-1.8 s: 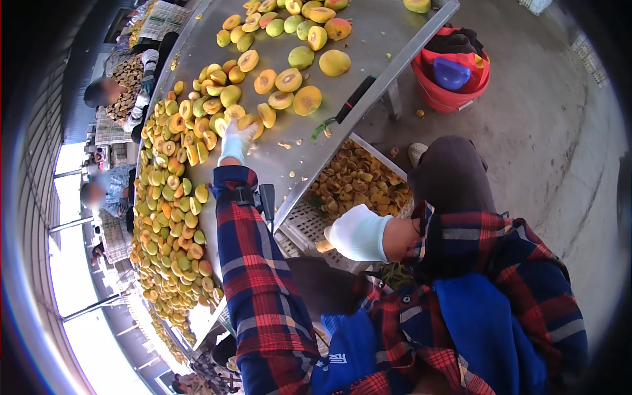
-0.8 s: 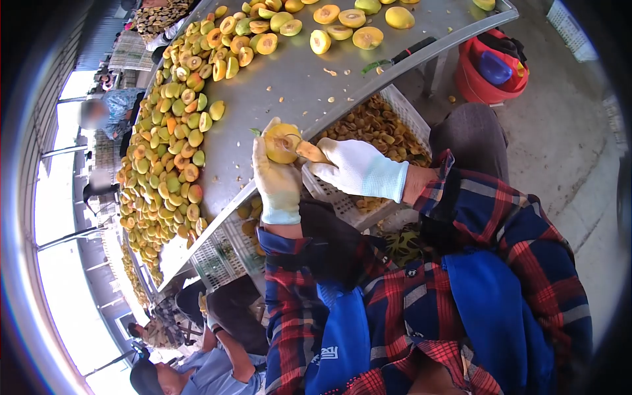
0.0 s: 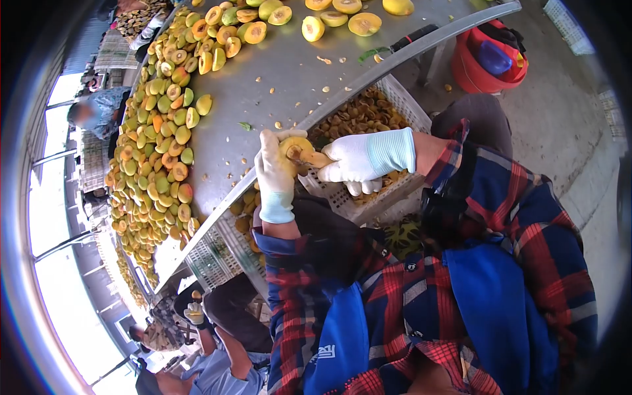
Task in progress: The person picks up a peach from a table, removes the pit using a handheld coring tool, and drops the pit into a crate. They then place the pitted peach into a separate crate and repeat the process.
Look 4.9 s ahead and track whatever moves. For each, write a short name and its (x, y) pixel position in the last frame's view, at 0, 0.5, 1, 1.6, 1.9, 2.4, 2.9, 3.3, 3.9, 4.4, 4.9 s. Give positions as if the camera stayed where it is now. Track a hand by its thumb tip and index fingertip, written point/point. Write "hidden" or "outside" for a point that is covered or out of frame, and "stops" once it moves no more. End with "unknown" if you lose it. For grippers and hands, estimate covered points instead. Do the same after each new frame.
wooden-handled coring tool: (315, 159) (311, 162) (308, 167) (305, 173) (327, 165) (320, 173) (354, 91) (343, 97) (329, 157) (335, 166) (326, 174)
yellow peach half: (295, 151) (288, 151) (293, 151) (286, 146) (247, 162) hidden hidden hidden hidden hidden hidden
yellow peach half: (313, 29) (313, 29) (313, 29) (313, 29) (313, 29) (313, 29) (313, 28) (293, 62) (298, 151) (309, 158) (298, 163)
left hand: (258, 133)/(287, 130) (250, 136)/(286, 130) (255, 133)/(298, 131) (246, 139)/(284, 122) (220, 169)/(229, 148) (274, 172)/(270, 154) (312, 25)/(293, 4) (287, 49)/(295, 50) (264, 140)/(293, 130) (270, 138)/(306, 141) (259, 153)/(294, 139)
right hand: (322, 178)/(331, 180) (315, 186)/(330, 197) (313, 185)/(323, 206) (313, 192)/(316, 180) (329, 182)/(334, 177) (331, 174)/(329, 213) (354, 99)/(336, 122) (343, 115)/(346, 115) (338, 173)/(346, 162) (342, 182)/(352, 186) (330, 188)/(334, 194)

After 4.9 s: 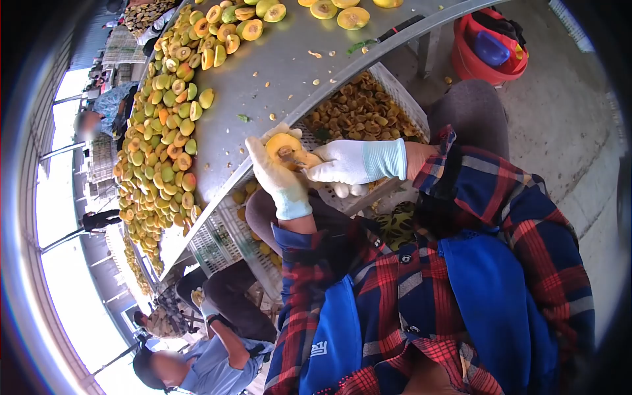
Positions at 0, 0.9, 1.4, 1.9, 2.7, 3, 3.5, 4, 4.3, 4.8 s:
wooden-handled coring tool: (310, 161) (314, 179) (342, 144) (348, 144) (309, 152) (316, 158) (317, 181) (349, 167) (313, 167) (318, 172)
yellow peach half: (284, 151) (270, 153) hidden hidden hidden hidden hidden hidden hidden hidden
yellow peach half: (353, 18) (353, 18) (353, 18) (370, 14) (283, 145) (291, 149) (293, 159) (231, 188) (244, 174) (290, 158)
left hand: (246, 142)/(281, 129) (251, 147)/(265, 136) (277, 84)/(263, 78) (375, 18)/(352, 6) (254, 136)/(274, 124) (260, 136)/(284, 131) (261, 150)/(288, 141) (231, 181)/(223, 173) (234, 165)/(236, 151) (247, 147)/(278, 136)
right hand: (312, 174)/(319, 181) (325, 192)/(331, 185) (367, 154)/(348, 147) (369, 152)/(366, 147) (319, 169)/(324, 155) (321, 177)/(330, 182) (324, 189)/(341, 215) (364, 177)/(367, 167) (329, 182)/(335, 169) (321, 187)/(335, 199)

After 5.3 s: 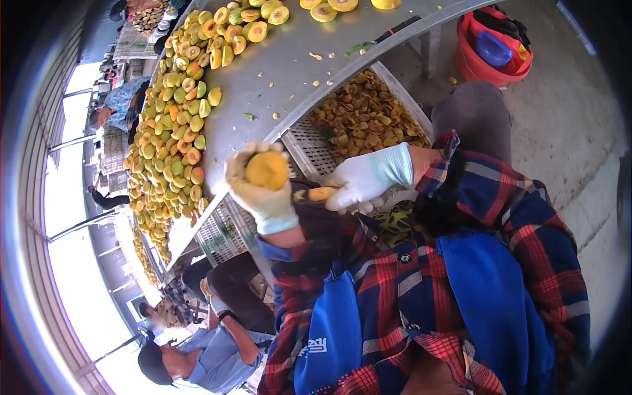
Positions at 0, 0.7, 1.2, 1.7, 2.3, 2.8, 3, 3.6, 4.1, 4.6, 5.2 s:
wooden-handled coring tool: (321, 194) (331, 102) (343, 110) (324, 105) (326, 125) (324, 143) (323, 144) (311, 152) (313, 172) (323, 177) (294, 203)
yellow peach half: (324, 12) (324, 12) (324, 28) (296, 97) (304, 112) (305, 127) (305, 132) (293, 138) (288, 143) (220, 241) (273, 192)
left hand: (229, 161)/(248, 152) (300, 29)/(285, 27) (331, 29)/(315, 22) (270, 84)/(293, 76) (289, 101)/(297, 97) (270, 107)/(299, 109) (268, 109)/(301, 116) (256, 125)/(290, 121) (252, 131)/(281, 124) (218, 226)/(218, 223) (229, 187)/(273, 174)
right hand: (334, 205)/(348, 206) (355, 114)/(355, 111) (365, 122)/(363, 117) (330, 120)/(339, 109) (328, 140)/(340, 139) (325, 155)/(334, 181) (325, 159)/(335, 179) (317, 161)/(326, 190) (316, 188)/(323, 196) (330, 193)/(337, 176) (299, 211)/(317, 234)

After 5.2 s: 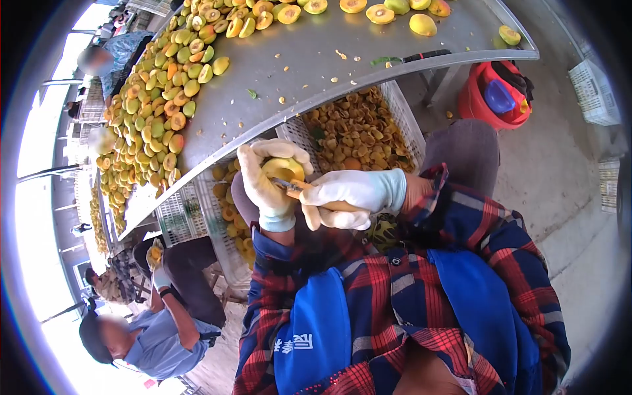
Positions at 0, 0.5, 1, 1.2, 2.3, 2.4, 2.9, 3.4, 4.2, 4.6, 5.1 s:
wooden-handled coring tool: (300, 190) (345, 176) (352, 119) (346, 108) (339, 134) (337, 134) (314, 140) (303, 145) (297, 154) (310, 165) (299, 156)
yellow peach half: (282, 172) (252, 159) hidden hidden hidden hidden hidden hidden hidden hidden hidden
yellow peach half: (288, 14) (288, 14) (288, 14) (288, 14) (276, 84) (271, 81) (283, 122) (285, 132) (288, 136) (269, 127) (291, 136)
left hand: (234, 154)/(284, 153) (248, 152)/(246, 144) (233, 89)/(227, 84) (267, 33)/(258, 18) (286, 71)/(269, 69) (280, 66)/(270, 69) (258, 115)/(283, 103) (262, 122)/(283, 113) (260, 117)/(288, 118) (239, 120)/(267, 106) (261, 115)/(295, 119)
right hand: (304, 198)/(317, 226) (354, 187)/(361, 179) (360, 131)/(370, 126) (354, 120)/(363, 116) (352, 147)/(356, 143) (349, 146)/(355, 142) (319, 154)/(335, 144) (299, 158)/(309, 152) (298, 160)/(307, 188) (308, 180)/(314, 170) (302, 158)/(313, 191)

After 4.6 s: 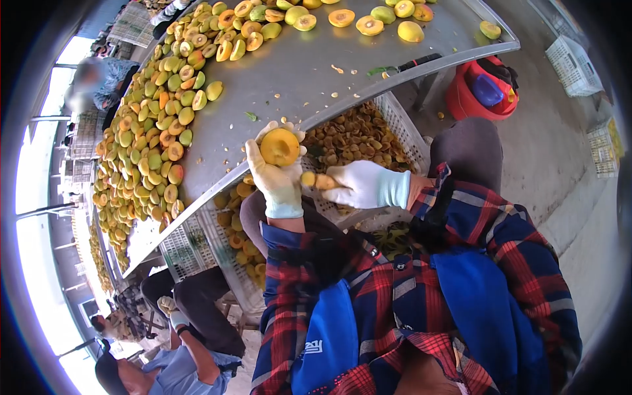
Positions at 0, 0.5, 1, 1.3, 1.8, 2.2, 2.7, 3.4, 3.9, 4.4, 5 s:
wooden-handled coring tool: (325, 182) (317, 173) (361, 170) (346, 137) (333, 153) (331, 164) (327, 159) (276, 158) (276, 147) (281, 137) (278, 142)
yellow peach half: (279, 147) (305, 154) hidden hidden hidden hidden hidden hidden hidden hidden hidden
yellow peach half: (199, 100) (199, 100) (199, 100) (199, 100) (199, 96) (215, 94) (236, 105) (257, 132) (247, 129) (253, 131) (262, 135)
yellow-green peach half: (214, 90) (214, 90) (214, 90) (214, 90) (214, 90) (228, 80) stops
left hand: (249, 142)/(275, 126) (274, 135)/(307, 137) (220, 181)/(218, 184) (194, 147)/(191, 154) (208, 93)/(198, 100) (222, 93)/(215, 92) (241, 101)/(232, 95) (233, 139)/(246, 120) (226, 134)/(236, 115) (224, 129)/(243, 111) (232, 128)/(253, 120)
right hand: (325, 196)/(329, 186) (320, 175)/(335, 207) (366, 181)/(369, 170) (352, 150)/(361, 143) (336, 164)/(348, 155) (336, 175)/(347, 165) (331, 169)/(334, 154) (279, 172)/(285, 159) (279, 163)/(277, 146) (282, 150)/(296, 138) (280, 156)/(296, 168)

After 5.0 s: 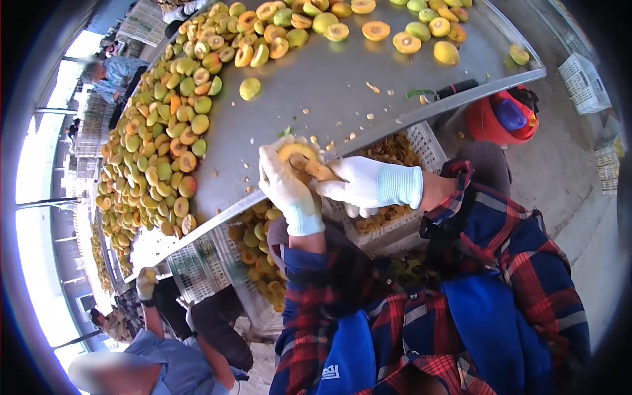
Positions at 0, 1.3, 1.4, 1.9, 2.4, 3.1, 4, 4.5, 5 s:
wooden-handled coring tool: (317, 170) (326, 181) (322, 183) (322, 185) (323, 184) (328, 188) (343, 198) (357, 179) (353, 149)
yellow peach half: (297, 160) (305, 163) (303, 166) (305, 165) (309, 165) (318, 164) (268, 170) hidden hidden
left hand: (263, 150)/(286, 140) (271, 144)/(297, 143) (267, 145)/(298, 143) (258, 149)/(290, 143) (277, 148)/(299, 139) (286, 146)/(319, 143) (224, 169)/(258, 146) (219, 180)/(209, 173) (263, 90)/(250, 85)
right hand: (320, 187)/(334, 198) (320, 197)/(334, 211) (318, 197)/(328, 211) (317, 203)/(321, 202) (325, 201)/(335, 192) (327, 209)/(342, 228) (342, 213)/(348, 213) (360, 186)/(350, 213) (357, 164)/(354, 182)

